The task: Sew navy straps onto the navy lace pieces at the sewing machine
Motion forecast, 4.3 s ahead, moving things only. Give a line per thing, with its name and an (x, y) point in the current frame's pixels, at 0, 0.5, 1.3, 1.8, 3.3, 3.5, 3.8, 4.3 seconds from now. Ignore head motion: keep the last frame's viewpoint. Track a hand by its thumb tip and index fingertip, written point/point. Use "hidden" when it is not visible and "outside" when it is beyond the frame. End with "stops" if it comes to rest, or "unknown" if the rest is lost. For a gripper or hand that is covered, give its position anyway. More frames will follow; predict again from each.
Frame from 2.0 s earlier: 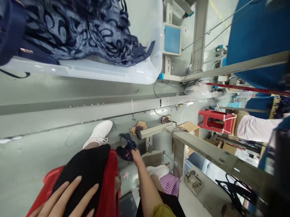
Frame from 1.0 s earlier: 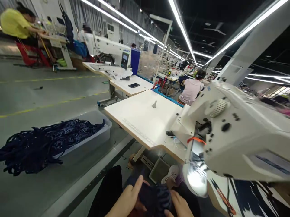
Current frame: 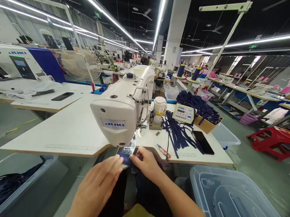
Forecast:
navy lace piece: (129, 164) (131, 161) (129, 162) (129, 162) (130, 170) (125, 174) (127, 177) (132, 173)
left hand: (120, 171)/(123, 159) (124, 170)/(132, 162) (121, 165)/(125, 154) (121, 166)/(126, 155) (110, 172)/(114, 167) unknown
right hand: (132, 157)/(137, 160) (141, 157)/(141, 154) (134, 149)/(134, 155) (134, 149)/(136, 155) (144, 162)/(145, 162) (138, 160)/(138, 161) (129, 154)/(131, 157) (134, 151)/(135, 149)

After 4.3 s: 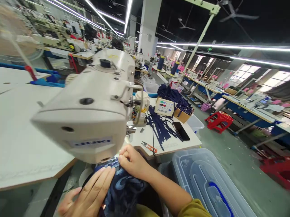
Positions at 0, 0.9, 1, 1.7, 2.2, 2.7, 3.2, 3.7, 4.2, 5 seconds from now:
navy lace piece: (121, 187) (113, 190) (113, 191) (119, 189) (121, 191) (121, 191) (119, 189) (119, 191) (121, 189) (120, 188)
orange thread snips: (149, 147) (149, 147) (142, 146) (122, 164) (119, 164) (120, 166) (122, 166) (121, 172) (120, 162) hidden
left hand: (95, 194)/(112, 172) (94, 194)/(110, 175) (94, 194)/(110, 175) (96, 195)/(110, 177) (94, 195)/(112, 175) (96, 197)/(115, 177) (94, 194)/(113, 174) (104, 188)/(116, 172) (104, 193)/(118, 172) (101, 190)/(114, 172)
right hand: (120, 159)/(120, 157) (133, 151)/(132, 150) (139, 148)/(139, 145) (124, 166)/(126, 165) (120, 167)/(122, 167) (123, 168)/(122, 166) (120, 168)/(116, 164) (122, 171)/(118, 168) (121, 169)/(122, 161) (121, 167)/(120, 166)

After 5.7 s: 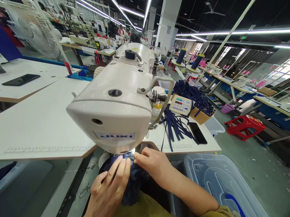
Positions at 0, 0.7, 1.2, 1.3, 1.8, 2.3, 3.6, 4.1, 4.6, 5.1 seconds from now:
navy lace piece: (135, 180) (135, 177) (135, 177) (135, 177) (133, 177) (134, 173) (134, 178) (131, 177) (128, 177) (124, 176)
orange thread snips: hidden hidden hidden hidden hidden (143, 149) (159, 130) stops
left hand: (118, 177)/(130, 160) (121, 172)/(129, 157) (120, 171)/(129, 156) (121, 172)/(130, 156) (120, 172)/(128, 158) (119, 174)/(126, 158) (115, 184)/(124, 167) unknown
right hand: (136, 160)/(139, 160) (135, 156)/(138, 158) (135, 156)/(139, 158) (135, 156)/(139, 158) (135, 156)/(137, 157) (149, 151)/(146, 150) (146, 177)/(145, 178) (175, 143)/(176, 144) (174, 144)/(173, 142) (175, 153)/(171, 145)

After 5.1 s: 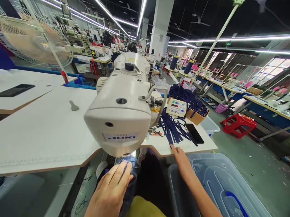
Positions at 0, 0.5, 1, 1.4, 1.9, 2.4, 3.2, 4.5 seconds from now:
navy lace piece: (127, 180) (131, 180) (129, 181) (126, 171) (123, 169) (124, 165) stops
navy strap: (169, 139) (156, 149) (146, 143) (143, 144) (141, 150) hidden hidden hidden
left hand: (129, 179)/(132, 165) (120, 186)/(132, 170) (118, 188)/(128, 175) (122, 186)/(136, 173) (124, 188)/(135, 174) (130, 180)/(135, 168) (132, 173)/(134, 161) (131, 175)/(133, 162)
right hand: (175, 155)/(170, 147) (161, 159)/(160, 161) (137, 153)/(137, 153) (135, 154)/(134, 154) (134, 154)/(133, 150) (134, 150)/(135, 151) (129, 147)/(128, 146) (134, 146)/(130, 147)

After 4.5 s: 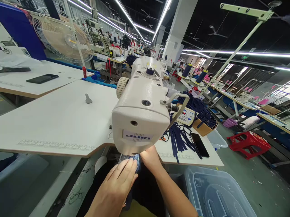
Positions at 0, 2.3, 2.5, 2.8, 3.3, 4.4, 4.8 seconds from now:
navy lace piece: (130, 163) hidden (136, 194) (136, 206) (131, 197) (123, 193) (124, 197)
navy strap: hidden hidden hidden hidden hidden (146, 174) (149, 182)
right hand: (139, 146)/(136, 147) (170, 155)/(169, 155) (142, 181)/(138, 171) (136, 185)/(134, 183) (137, 184)/(136, 184) (137, 191)/(137, 183) (138, 187)/(139, 190)

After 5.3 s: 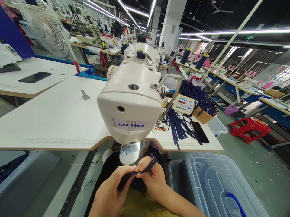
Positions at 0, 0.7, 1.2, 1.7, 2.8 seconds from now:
navy lace piece: (127, 181) (125, 154) (131, 156) (132, 155) (131, 175)
navy strap: (149, 166) (139, 147) hidden hidden (147, 161)
left hand: (133, 176)/(133, 171) (121, 175)/(135, 164) (127, 165)/(137, 156) (131, 163)/(136, 152) (128, 169)/(133, 163)
right hand: (136, 172)/(139, 172) (134, 153)/(137, 149) (140, 141)/(140, 142) (139, 138)/(136, 140) (137, 167)/(139, 169)

